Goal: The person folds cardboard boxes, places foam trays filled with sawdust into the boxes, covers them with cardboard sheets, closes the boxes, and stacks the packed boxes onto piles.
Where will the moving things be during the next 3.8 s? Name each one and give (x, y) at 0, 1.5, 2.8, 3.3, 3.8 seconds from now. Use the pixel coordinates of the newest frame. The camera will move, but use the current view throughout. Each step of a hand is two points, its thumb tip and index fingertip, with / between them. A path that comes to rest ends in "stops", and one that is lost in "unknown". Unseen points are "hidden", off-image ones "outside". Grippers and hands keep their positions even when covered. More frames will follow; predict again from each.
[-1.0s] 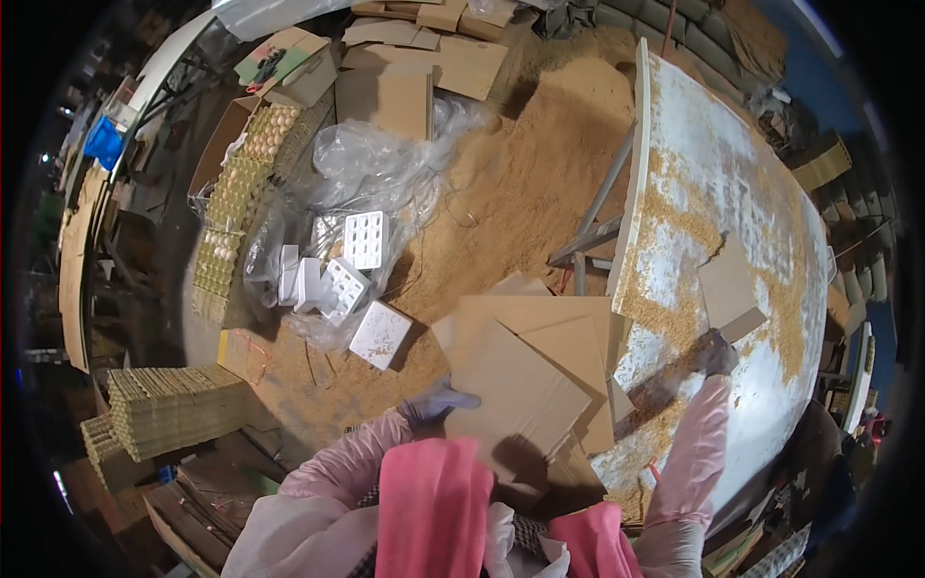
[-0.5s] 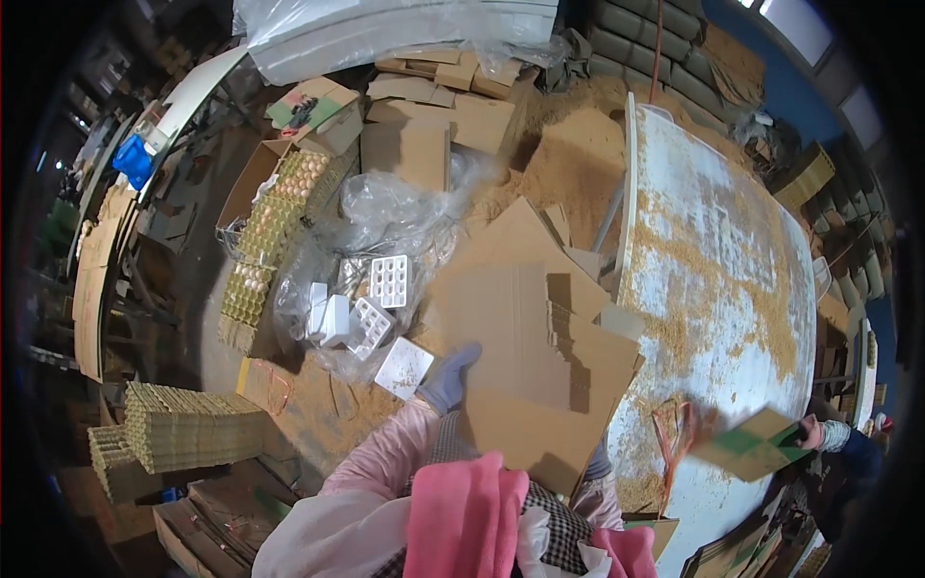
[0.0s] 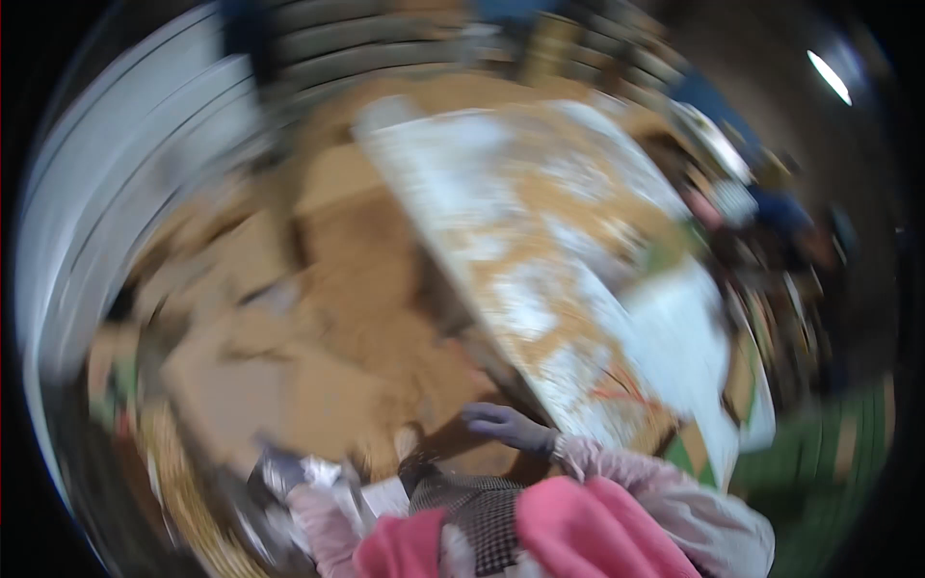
stack of flattened green and brown boxes: (684, 451) (701, 491) outside outside hidden
single flattened green and brown box: hidden hidden hidden outside (727, 530)
left hand: (276, 448)/(270, 443) (632, 451)/(648, 429) outside (690, 567)/(682, 565) (632, 523)/(643, 504)
right hand: (479, 426)/(467, 409) (674, 548)/(668, 536) outside outside (705, 561)/(710, 558)

